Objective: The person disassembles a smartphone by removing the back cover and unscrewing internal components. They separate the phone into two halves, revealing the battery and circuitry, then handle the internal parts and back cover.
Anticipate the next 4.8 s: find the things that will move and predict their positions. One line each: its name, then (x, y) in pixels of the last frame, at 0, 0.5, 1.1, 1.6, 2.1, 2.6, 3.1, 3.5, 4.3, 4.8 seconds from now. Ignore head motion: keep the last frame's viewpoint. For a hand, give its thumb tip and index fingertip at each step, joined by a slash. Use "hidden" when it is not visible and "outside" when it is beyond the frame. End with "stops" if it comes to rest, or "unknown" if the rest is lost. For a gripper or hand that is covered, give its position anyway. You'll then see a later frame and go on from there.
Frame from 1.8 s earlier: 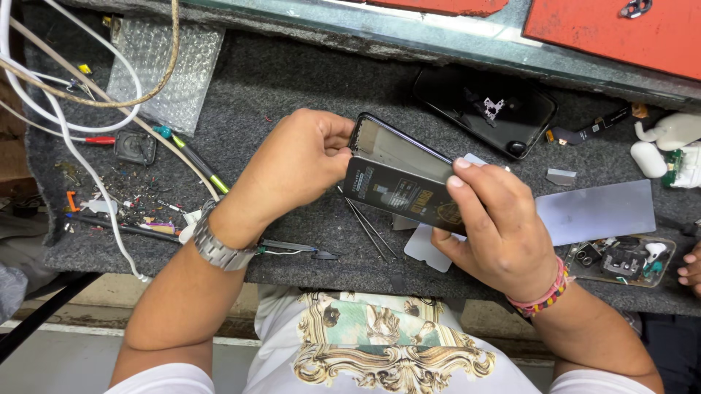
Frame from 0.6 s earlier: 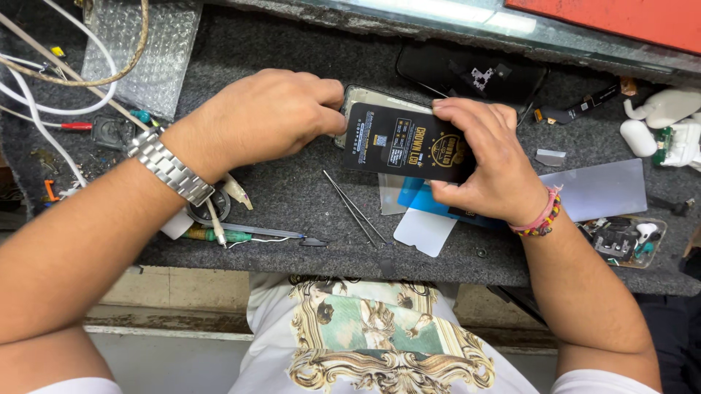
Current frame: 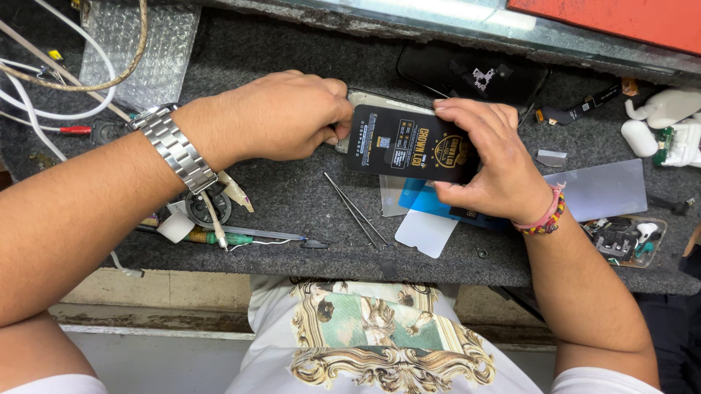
black smartphone: (410, 138) (398, 136) (382, 158) (383, 141) (372, 150) (368, 151) (372, 149) (372, 153) (360, 176) (341, 201)
left hand: (330, 134)/(335, 134) (321, 120)/(327, 114) (300, 157)/(312, 160) (300, 164)/(301, 158) (292, 180)/(293, 168) (290, 181)/(284, 176) (301, 175)/(298, 152) (295, 159)/(286, 144) (280, 149)/(285, 148) (268, 205)/(289, 164)
right hand: (438, 183)/(441, 114) (429, 181)/(431, 112) (412, 200)/(411, 133) (413, 183)/(413, 114) (407, 190)/(404, 123) (401, 187)/(398, 123) (405, 187)/(403, 121) (405, 191)/(403, 123) (392, 208)/(393, 156) (378, 229)/(381, 179)

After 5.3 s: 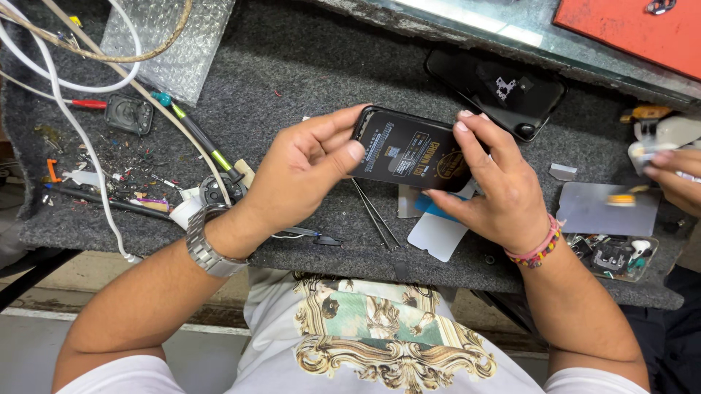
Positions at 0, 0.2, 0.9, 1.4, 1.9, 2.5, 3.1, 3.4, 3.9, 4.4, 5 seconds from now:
black smartphone: (410, 149) (402, 149) (409, 152) (478, 164) (481, 182) (476, 239) (464, 176) (467, 189) (450, 185) (438, 186) (440, 186)
left hand: (360, 154)/(374, 109) (360, 157)/(371, 108) (360, 157)/(373, 116) (420, 165)/(428, 117) (423, 191)/(441, 152) (443, 249)/(465, 223) (460, 212)/(467, 175) (456, 192)/(460, 159) (430, 182)/(434, 157) (421, 181)/(424, 155) (424, 182)/(426, 159)
right hand: (436, 190)/(456, 126) (426, 190)/(442, 128) (429, 186)/(458, 123) (525, 171)/(524, 156) (576, 159)/(539, 129) (522, 239)/(519, 228) (483, 234)/(494, 184) (490, 220)/(503, 196) (475, 214)/(501, 193) (462, 217)/(488, 192) (465, 216)/(494, 194)

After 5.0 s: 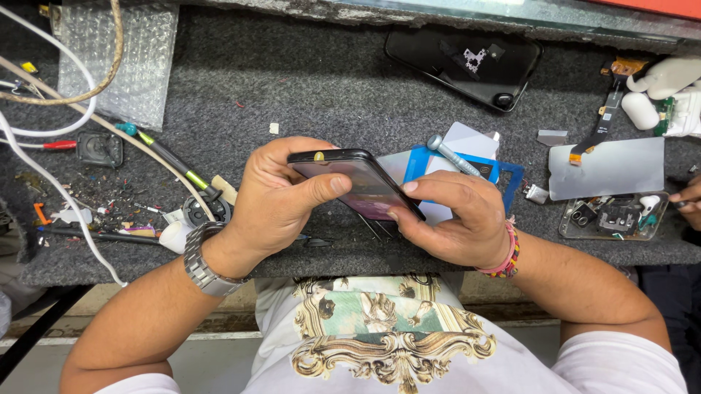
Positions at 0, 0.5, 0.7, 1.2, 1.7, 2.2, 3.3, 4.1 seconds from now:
black smartphone: (357, 184) (339, 217) (344, 235) (285, 334) outside (292, 365) (172, 360) (188, 346)
silver precision screwdriver: (453, 156) (453, 156) (453, 156) (453, 156) (453, 156) (450, 203) (468, 166) (465, 168)
left hand: (339, 183)/(338, 157) (318, 216)/(324, 188) (328, 247)/(334, 215) (285, 357)/(284, 324) outside/(245, 392) (311, 392)/(330, 369) (183, 361)/(199, 358) (181, 348)/(205, 347)
right hand: (396, 210)/(413, 185) (370, 242)/(373, 218) (369, 253)/(371, 226) (336, 307)/(331, 275) outside (424, 326)/(422, 301) (415, 292)/(424, 270) (423, 296)/(433, 274)

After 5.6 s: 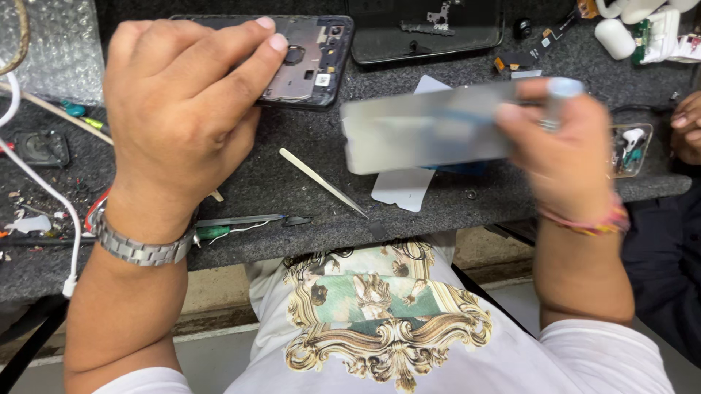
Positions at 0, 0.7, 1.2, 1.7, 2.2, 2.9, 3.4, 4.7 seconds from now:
black smartphone: (263, 60) (310, 109) (310, 109) (313, 95) (313, 91) (304, 81) (292, 83) (292, 83)
silver precision screwdriver: (556, 104) (485, 87) (488, 101) (518, 102) (481, 111) (421, 127) (436, 128) (430, 135)
silver-grey backlight sheet: (429, 128) (347, 39) stops
bunch of blue and white plastic films: (416, 170) (416, 170) (426, 143) (449, 132) (561, 79) (517, 54) stops
red electric glue remover tool: (98, 213) (98, 213) (98, 213) (98, 213) (98, 213) (98, 213) (31, 145) (48, 141)
left hand: (233, 85)/(266, 56) (337, 124)/(353, 92) (337, 149)/(361, 89) (329, 137)/(336, 71) (337, 134)/(333, 67) (254, 114)/(267, 30) (148, 43)/outside (350, 168)/(348, 158)
right hand: (508, 117)/(517, 100) (444, 127)/(455, 87) (453, 137)/(469, 73) (489, 133)/(506, 117) (637, 67)/(634, 52) (425, 150)/(426, 141) (443, 148)/(445, 138) (468, 160)/(464, 147)

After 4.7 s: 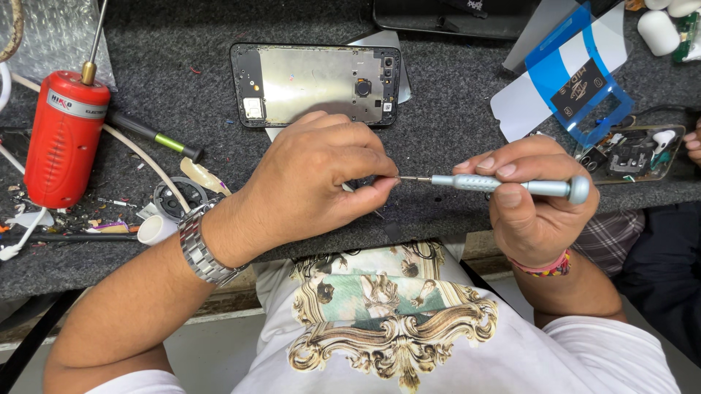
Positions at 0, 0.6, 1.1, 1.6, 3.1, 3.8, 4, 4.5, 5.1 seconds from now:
silver precision screwdriver: (498, 185) (498, 106) (448, 29) (421, 33) hidden (420, 40) (437, 55) (444, 152) (479, 157)
left hand: (388, 189)/(386, 180) (373, 157)/(376, 100) (363, 146)/(366, 90) (356, 142)/(360, 87) (359, 155)/(366, 106) (365, 157)/(371, 106) (365, 147)/(369, 100) (354, 109)/(361, 93) (375, 187)/(382, 158)
right hand: (513, 189)/(507, 174) (481, 103)/(493, 85) (432, 29)/(448, 16) (412, 40)/(420, 19) (412, 55)/(421, 24) (410, 67)/(429, 36) (424, 71)/(444, 43) (427, 157)/(459, 133) (464, 162)/(518, 133)

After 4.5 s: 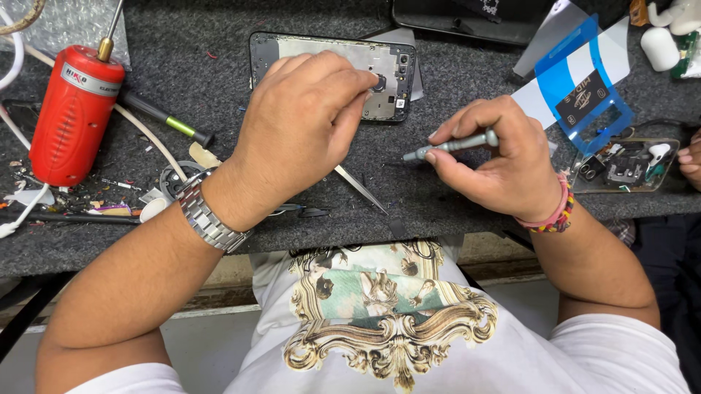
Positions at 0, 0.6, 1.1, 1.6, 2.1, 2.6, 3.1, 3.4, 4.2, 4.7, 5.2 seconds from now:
black smartphone: (332, 78) (332, 78) (332, 78) (332, 78) (332, 78) (328, 75) (328, 75) (327, 76) (323, 89) stops
silver precision screwdriver: (449, 147) (484, 153) (477, 161) (473, 167) (443, 141) (370, 91) hidden hidden hidden (559, 116) (556, 139)
left hand: (364, 97)/(372, 81) (379, 178)/(388, 148) (382, 173)/(383, 159) (381, 176)/(382, 162) (353, 136)/(360, 106) (330, 107)/(325, 97) (336, 111)/(331, 97) (331, 116)/(328, 106) (331, 130)/(333, 120) (352, 138)/(355, 107) (379, 145)/(383, 131)
right hand: (432, 151)/(466, 128) (469, 157)/(525, 130) (461, 166)/(509, 147) (449, 174)/(498, 154) (428, 146)/(461, 137) (377, 101)/(391, 86) (358, 97)/(387, 72) (366, 108)/(402, 87) (371, 129)/(375, 110) (535, 113)/(582, 109) (535, 141)/(588, 133)

